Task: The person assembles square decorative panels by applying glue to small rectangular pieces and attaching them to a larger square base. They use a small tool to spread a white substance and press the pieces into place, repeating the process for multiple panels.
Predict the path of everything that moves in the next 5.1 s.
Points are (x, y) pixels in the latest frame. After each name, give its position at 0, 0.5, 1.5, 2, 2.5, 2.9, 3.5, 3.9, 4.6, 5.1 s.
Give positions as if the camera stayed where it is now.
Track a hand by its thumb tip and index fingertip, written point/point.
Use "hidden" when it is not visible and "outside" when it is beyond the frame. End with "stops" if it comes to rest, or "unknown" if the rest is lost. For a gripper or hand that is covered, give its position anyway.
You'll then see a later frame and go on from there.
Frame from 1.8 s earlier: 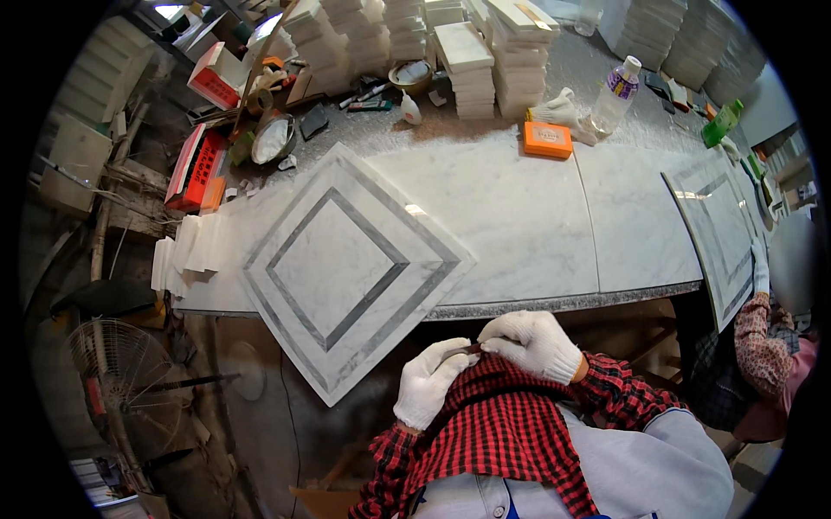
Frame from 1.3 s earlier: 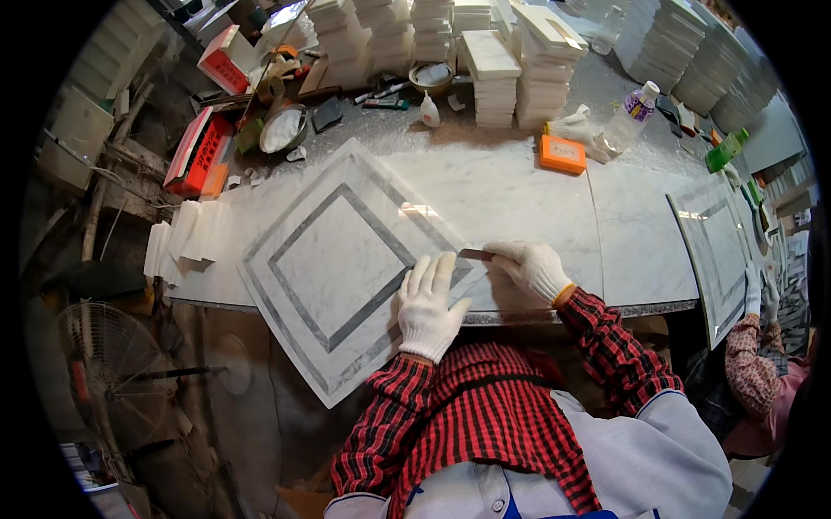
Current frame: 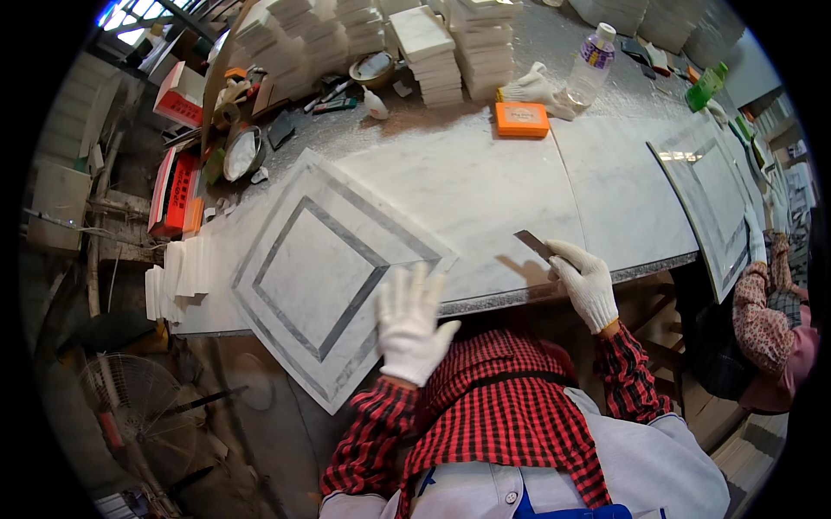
square marble panel with gray inlaid borders: (316, 276) (320, 279) (308, 308) (308, 309) (324, 302) (327, 302) (319, 298) stops
small metal scraper blade: (534, 244) (521, 285) (401, 329) (444, 341) (453, 324) (452, 317) (440, 306) (450, 297) stops
left hand: (449, 325)/(439, 278) (381, 329)/(386, 288) (336, 376)/(352, 350) (341, 369)/(358, 342) (382, 341)/(389, 298) (416, 261)/(417, 221) (422, 250)/(425, 213) stops
right hand: (556, 261)/(549, 246) (540, 305)/(528, 292) (418, 331)/(408, 336) (454, 354)/(444, 355) (447, 339)/(435, 336) (452, 330)/(435, 333) (451, 314)/(432, 297) stops

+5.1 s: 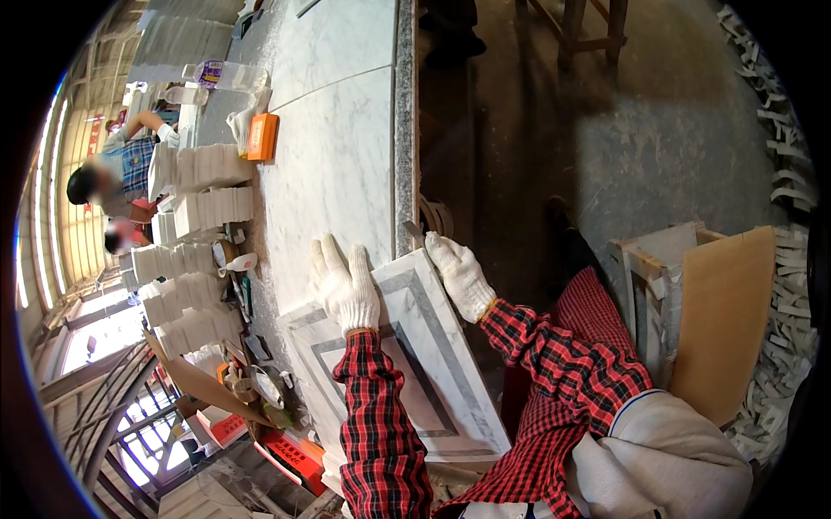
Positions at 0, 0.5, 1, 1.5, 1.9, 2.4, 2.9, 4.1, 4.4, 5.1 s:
small metal scraper blade: (415, 234) (417, 236) (417, 235) (417, 248) (421, 233) (418, 239) (420, 257) (458, 336) (435, 293) (482, 410)
left hand: (359, 249)/(325, 238) (360, 250)/(325, 238) (359, 250)/(325, 239) (358, 250)/(325, 238) (358, 250)/(326, 239) (358, 251)/(324, 240) (357, 252)/(324, 241) (348, 244)/(318, 233) (349, 238)/(319, 225) (346, 236)/(316, 221)
right hand: (430, 236)/(418, 248) (431, 237)/(416, 248) (429, 239)/(417, 249) (430, 247)/(420, 259) (436, 231)/(426, 255) (431, 242)/(424, 250) (433, 257)/(424, 259) (470, 336)/(465, 346) (453, 299)/(446, 310) (493, 411)/(490, 416)

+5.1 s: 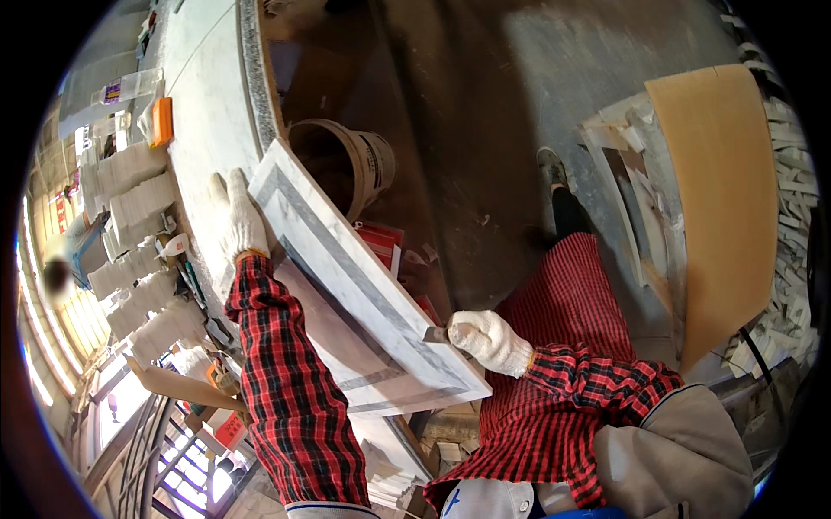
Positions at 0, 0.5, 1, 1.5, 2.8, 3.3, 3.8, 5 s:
square marble panel with gray inlaid borders: (317, 306) (313, 310) (313, 318) (317, 321) (303, 311) (326, 302) (329, 305) (289, 300)
small metal scraper blade: (438, 335) (431, 335) (445, 356) (458, 372) (466, 347) (508, 367) (446, 294) (312, 151)
left hand: (236, 173)/(216, 174) (231, 170)/(217, 171) (234, 184)/(223, 171) (265, 206)/(233, 188) (249, 193)/(227, 172) (280, 201)/(259, 170) (281, 200)/(263, 180) (290, 219)/(258, 203)
right hand: (448, 332)/(453, 341) (443, 330)/(451, 339) (459, 349)/(461, 353) (469, 366)/(477, 370) (486, 349)/(475, 358) (520, 367)/(520, 375) (456, 306)/(451, 311) (316, 145)/(320, 155)

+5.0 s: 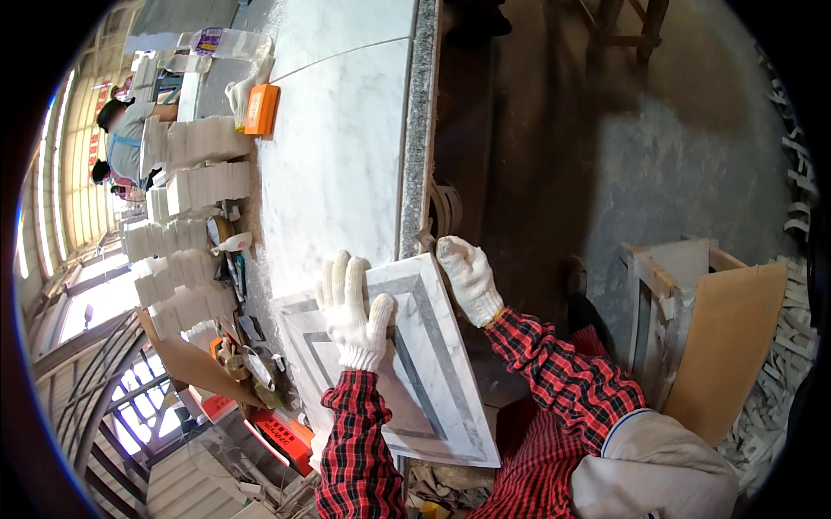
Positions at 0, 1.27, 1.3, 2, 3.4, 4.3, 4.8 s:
square marble panel with gray inlaid borders: (373, 366) (372, 366) (372, 368) (368, 372) (395, 364) (408, 345) (395, 342)
small metal scraper blade: (430, 243) (442, 303) (444, 315) (447, 220) (487, 186) (617, 257) (597, 309)
left hand: (391, 297)/(359, 263) (390, 302)/(357, 267) (391, 303)/(357, 268) (395, 302)/(363, 270) (424, 457)/(416, 449) (438, 438)/(451, 424) (406, 455)/(426, 436)
right hand: (440, 246)/(432, 244) (447, 301)/(447, 309) (449, 316)/(452, 326) (453, 237)/(442, 253) (494, 204)/(480, 215) (616, 259)/(604, 268) (606, 311)/(589, 321)

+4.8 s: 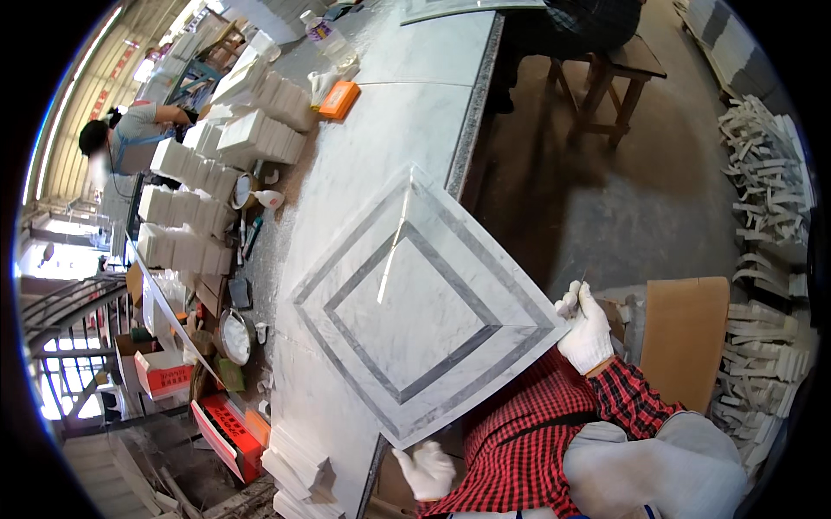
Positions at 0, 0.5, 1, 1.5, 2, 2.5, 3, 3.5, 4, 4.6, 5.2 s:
square marble panel with gray inlaid borders: (409, 311) (397, 315) (398, 325) (387, 327) (394, 318) (401, 311) (410, 300) (408, 298) (401, 321) (403, 326) (399, 275)
small metal scraper blade: (582, 282) (552, 326) (532, 329) (495, 306) (525, 388) (548, 314) (559, 296) (550, 305) (519, 263) (496, 199) (484, 155)
left hand: (390, 449)/(412, 429) (376, 429)/(402, 426) (367, 273)/(342, 250) (361, 244)/(338, 225) (374, 235)/(344, 218) (429, 336)/(400, 308) (455, 448)/(453, 433) (463, 410)/(474, 394) (459, 401)/(466, 384) (490, 397)/(481, 378) (522, 309)/(537, 295)
right hand: (587, 284)/(577, 290) (553, 344)/(543, 351) (539, 344)/(528, 354) (507, 298)/(498, 323) (537, 379)/(530, 402) (555, 321)/(542, 338) (563, 302)/(553, 321) (563, 314)/(553, 316) (528, 255)/(517, 264) (508, 193)/(497, 206) (499, 155)/(486, 167)

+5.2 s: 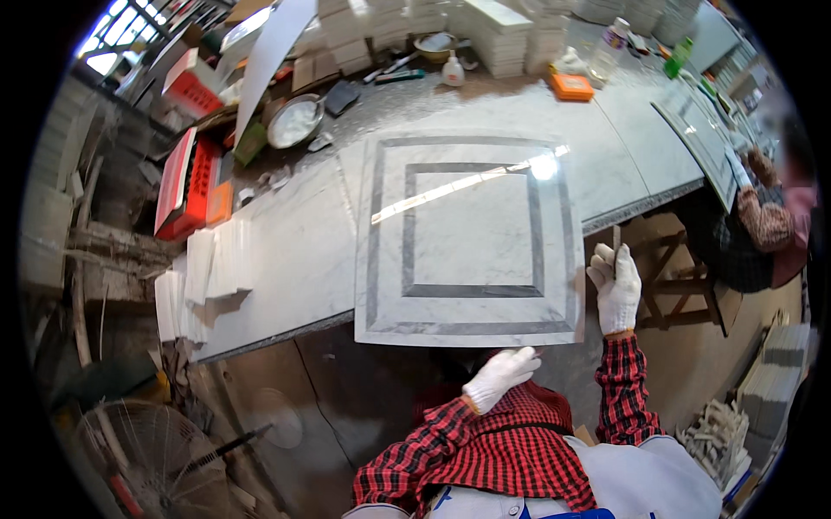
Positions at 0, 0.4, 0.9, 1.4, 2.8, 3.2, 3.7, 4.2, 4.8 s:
square marble panel with gray inlaid borders: (473, 228) (451, 241) (403, 252) (384, 266) (498, 235) (498, 229) (504, 231) (486, 224) (478, 234)
small metal scraper blade: (617, 239) (566, 230) (489, 267) (448, 260) (603, 298) (599, 297) (606, 289) (609, 287) (599, 275)
left hand: (523, 347)/(534, 349) (354, 346)/(377, 325) (341, 347)/(361, 326) (345, 349)/(368, 332) (527, 345)/(534, 331) (523, 345)/(531, 333) (532, 347)/(541, 332) (533, 339)/(531, 334) (542, 336)/(540, 326)
right hand: (625, 251)/(608, 246) (577, 240)/(561, 241) (502, 269)/(492, 278) (459, 260)/(454, 273) (615, 295)/(600, 305) (611, 293)/(597, 304) (617, 287)/(604, 299) (618, 285)/(615, 302) (609, 271)/(604, 282)

